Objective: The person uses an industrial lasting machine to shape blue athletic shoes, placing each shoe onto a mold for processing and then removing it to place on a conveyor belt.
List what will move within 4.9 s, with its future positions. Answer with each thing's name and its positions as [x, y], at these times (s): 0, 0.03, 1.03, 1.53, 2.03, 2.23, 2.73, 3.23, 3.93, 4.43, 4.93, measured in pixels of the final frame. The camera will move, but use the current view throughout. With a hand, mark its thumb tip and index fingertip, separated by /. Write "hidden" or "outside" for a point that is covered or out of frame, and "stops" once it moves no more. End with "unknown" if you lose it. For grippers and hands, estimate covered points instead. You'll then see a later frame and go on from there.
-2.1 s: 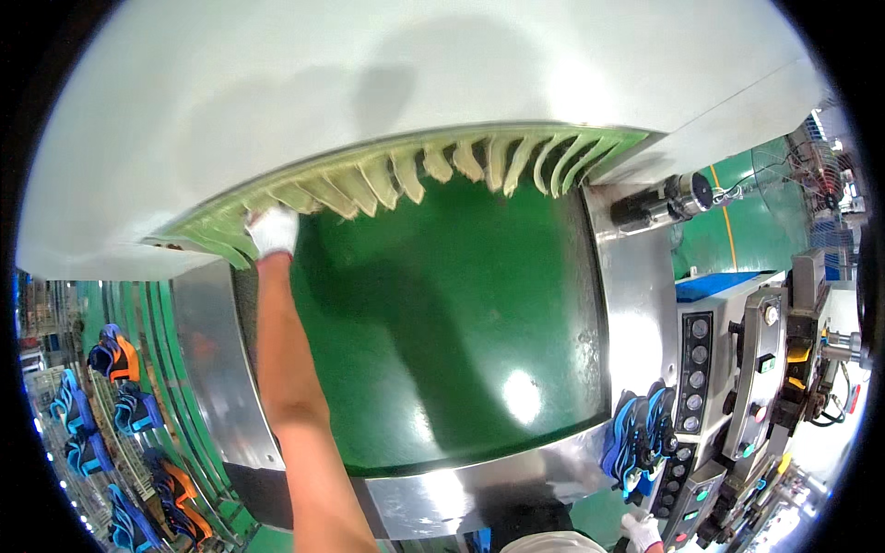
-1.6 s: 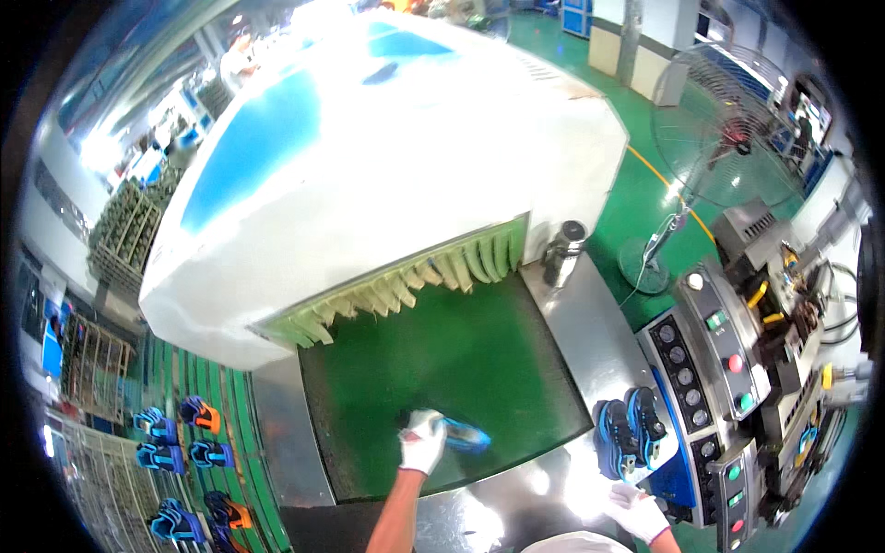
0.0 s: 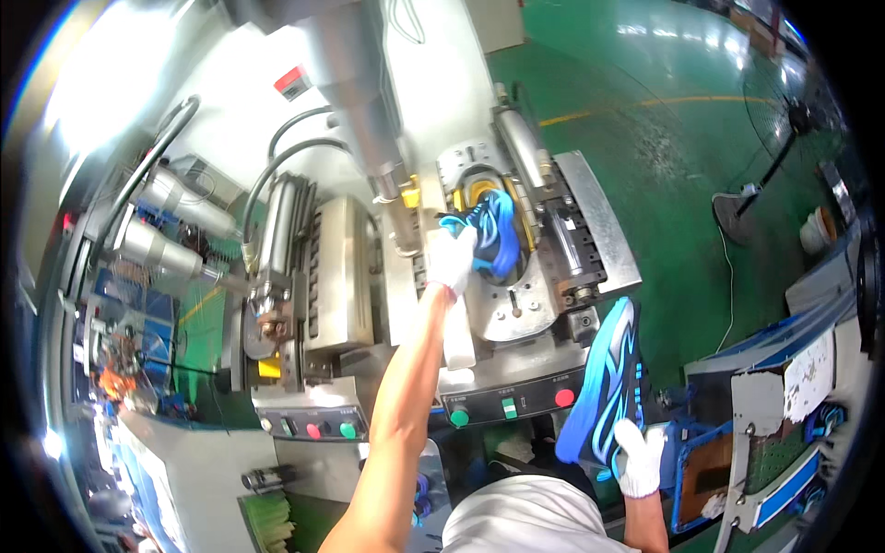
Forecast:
blue and black athletic shoe: [606, 387] [600, 380] [456, 252] [481, 212] stops
blue and black athletic shoe: [487, 232] [480, 235] [387, 522] [395, 522] stops
blue and black athletic shoe: hidden hidden hidden hidden [295, 532] [306, 528] [342, 549] [305, 537] [399, 408] [324, 380] [301, 305]
blue and black athletic shoe: hidden hidden [263, 317] [263, 317] [263, 317] [263, 317] [263, 317] [263, 317] [292, 284] [243, 342] [357, 547]
left hand: [470, 234]/[454, 231] [465, 243]/[449, 237] [415, 520]/[396, 531] [361, 535]/[353, 531] [297, 527]/[293, 528] [302, 522]/[296, 523] [364, 548]/[357, 549] [333, 537]/[316, 520] [306, 293]/[282, 285] [256, 361]/[232, 352] [366, 548]/outside
right hand: [613, 431]/[627, 401] [612, 419]/[625, 390] [450, 285]/[452, 249] [491, 417]/[463, 385] [616, 466]/[634, 435] [593, 483]/[614, 454] [453, 508]/[446, 479] [346, 541]/[341, 518] [443, 448]/[444, 397] [380, 402]/[382, 374] [309, 276]/[312, 274]

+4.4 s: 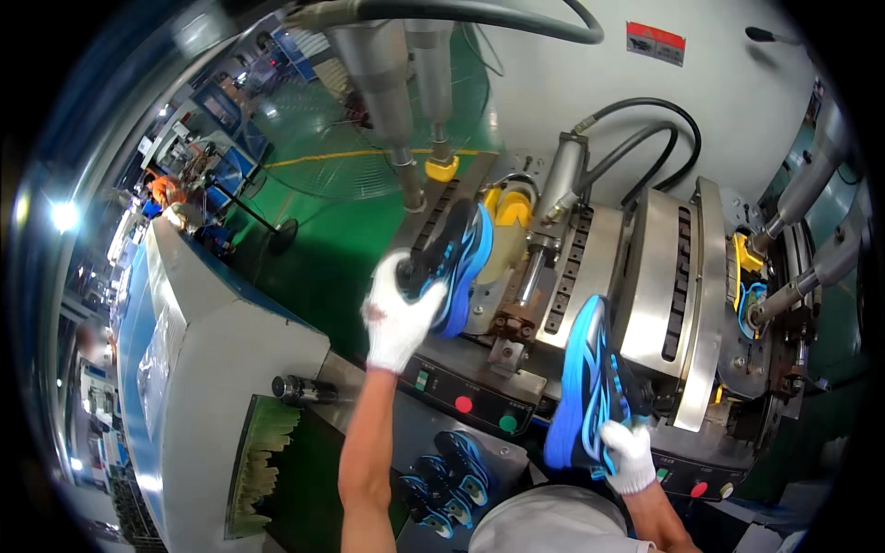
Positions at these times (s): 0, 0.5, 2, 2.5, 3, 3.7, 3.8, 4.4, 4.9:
blue and black athletic shoe: [423, 506] [423, 506] [427, 502] [446, 525] outside hidden hidden hidden hidden
blue and black athletic shoe: [592, 390] [497, 244] [500, 205] stops
blue and black athletic shoe: [454, 263] [376, 514] [408, 532] [404, 539] outside hidden hidden hidden hidden
left hand: [441, 290]/[407, 258] [381, 518]/[359, 519] [426, 541]/[421, 538] [413, 550]/[412, 539] outside unknown
right hand: [601, 428]/[602, 395] [503, 218]/[506, 218] [439, 516]/[432, 481] [448, 540]/[460, 516] outside unknown

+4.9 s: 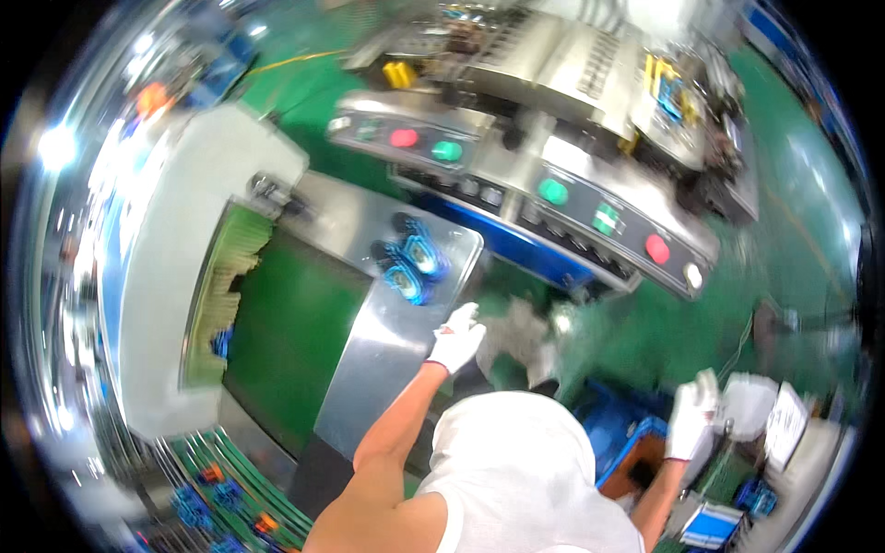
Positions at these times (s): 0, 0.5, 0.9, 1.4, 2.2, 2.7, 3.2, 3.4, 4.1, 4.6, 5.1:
blue and black athletic shoe: [669, 97] [669, 97] [669, 97] [669, 97] [669, 97] [673, 122] [659, 119] [626, 133] [388, 294] [394, 295] [387, 301]
blue and black athletic shoe: [221, 343] [221, 343] [221, 343] [234, 346] [460, 239] [695, 295] [709, 239] [703, 156] [679, 136] [658, 127] hidden
left hand: [478, 329]/[470, 306] [325, 358]/[318, 354] [234, 350]/[220, 353] [247, 359]/[242, 358] [450, 213]/[450, 172] [663, 135]/[648, 113] [648, 116]/[640, 115] [590, 141]/[580, 128] [393, 322]/[363, 319] [419, 302]/[389, 300] [309, 289]/[294, 278]
right hand: [691, 397]/[707, 383] [498, 318]/[502, 293] [557, 331]/[571, 314] [535, 326]/[545, 312] [481, 279]/[490, 273] [668, 345]/[670, 337] [697, 288]/[694, 292] [695, 181]/[697, 185] [654, 131]/[659, 134] [563, 240]/[560, 195] [620, 363]/[637, 339]

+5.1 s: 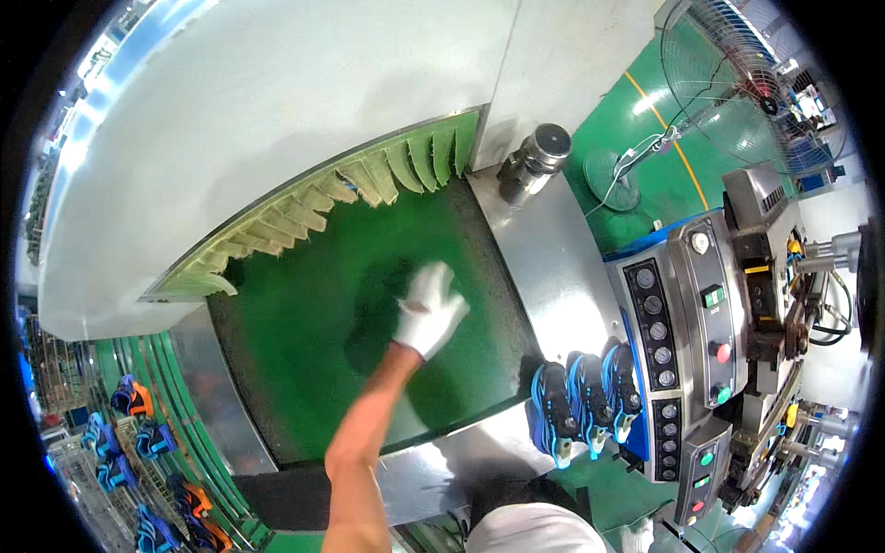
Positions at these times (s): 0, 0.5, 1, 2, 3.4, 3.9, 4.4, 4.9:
blue and black athletic shoe: [780, 261] [780, 261] [780, 261] [780, 261] [465, 441] [462, 427] [480, 441] [489, 455]
blue and black athletic shoe: [347, 182] [360, 200] [427, 319] [732, 456] [731, 257] [750, 252] [772, 269] [772, 269]
left hand: [452, 302]/[442, 269] [373, 178]/[358, 164] [425, 344]/[397, 316] [765, 288]/[772, 256] [470, 458]/[438, 456] [476, 441]/[446, 445] [500, 464]/[477, 443] [489, 424]/[489, 429]
right hand: [627, 526]/[645, 515] outside/[632, 546] [609, 484]/[625, 463] [719, 483]/[717, 453] [738, 247]/[736, 250] [758, 229]/[758, 231] [659, 376]/[687, 343] [584, 486]/[600, 469]

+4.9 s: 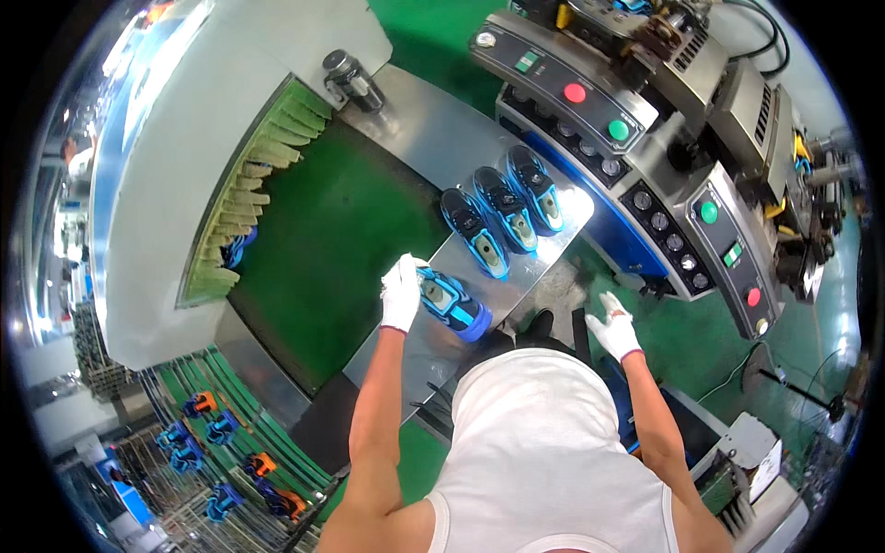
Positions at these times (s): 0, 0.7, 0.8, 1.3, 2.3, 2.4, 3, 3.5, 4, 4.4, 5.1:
blue and black athletic shoe: [473, 232] [473, 232] [473, 232] [473, 232] [473, 232] [473, 232] [475, 241] [598, 323] [665, 531] outside outside
blue and black athletic shoe: [451, 303] [458, 291] [454, 289] [454, 289] [450, 289] [436, 293] [429, 287] [553, 269] [724, 483] [718, 516] [723, 520]
left hand: [408, 258]/[424, 270] [462, 276]/[447, 260] [464, 263]/[444, 234] [464, 224]/[464, 211] [441, 296]/[446, 282] [435, 304]/[444, 290] [437, 313]/[414, 301] [546, 321]/[522, 294] [703, 495]/[722, 470] [711, 522]/[732, 506] [437, 271]/[428, 261]
right hand: [588, 319]/[602, 296] [599, 375]/[607, 371] [600, 375]/[609, 371] [593, 389]/[601, 386] [565, 326]/[575, 307] [531, 299]/[539, 268] [483, 270]/[512, 252] [596, 353]/[601, 360] [652, 533]/[643, 533] outside [639, 341]/[660, 315]

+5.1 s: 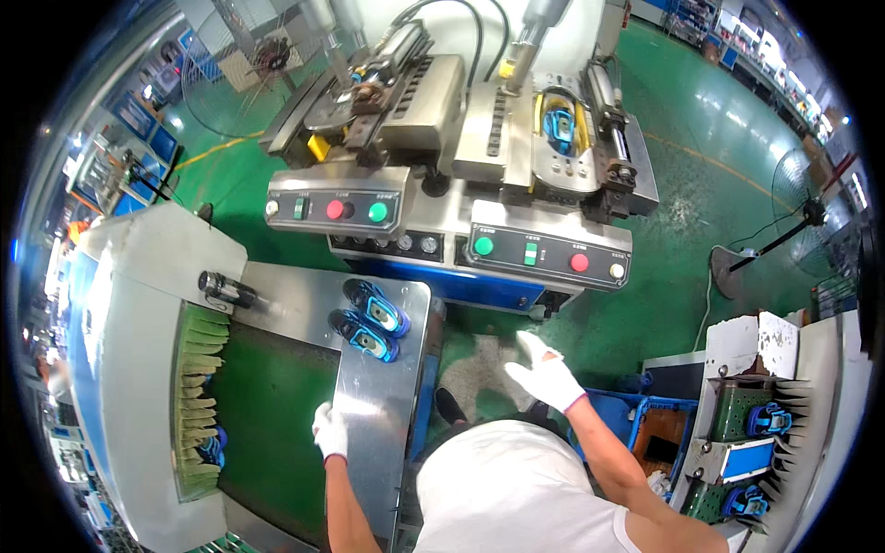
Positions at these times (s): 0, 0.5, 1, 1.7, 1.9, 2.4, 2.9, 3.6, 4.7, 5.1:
blue and black athletic shoe: [559, 129] [559, 129] [559, 129] [559, 129] [559, 129] [559, 129] [558, 127] [512, 153] [356, 382] [375, 385]
blue and black athletic shoe: [213, 447] [213, 447] [215, 445] [280, 450] [301, 420] [450, 311] [620, 274] [598, 163] [542, 123] [542, 123]
left hand: [339, 410]/[332, 405] [329, 421]/[329, 419] [211, 453]/[203, 462] [253, 455]/[266, 451] [267, 414]/[278, 411] [453, 253]/[460, 230] [554, 133]/[534, 121] [477, 164]/[471, 153] [382, 385]/[355, 404] [309, 408]/[300, 405]
right hand: [508, 371]/[521, 335] [426, 366]/[426, 340] [528, 353]/[535, 331] [398, 391]/[398, 369] [345, 404]/[344, 376] [437, 320]/[444, 296] [616, 311]/[621, 290] [596, 185]/[602, 180] [483, 232]/[484, 189] [500, 281]/[492, 240]

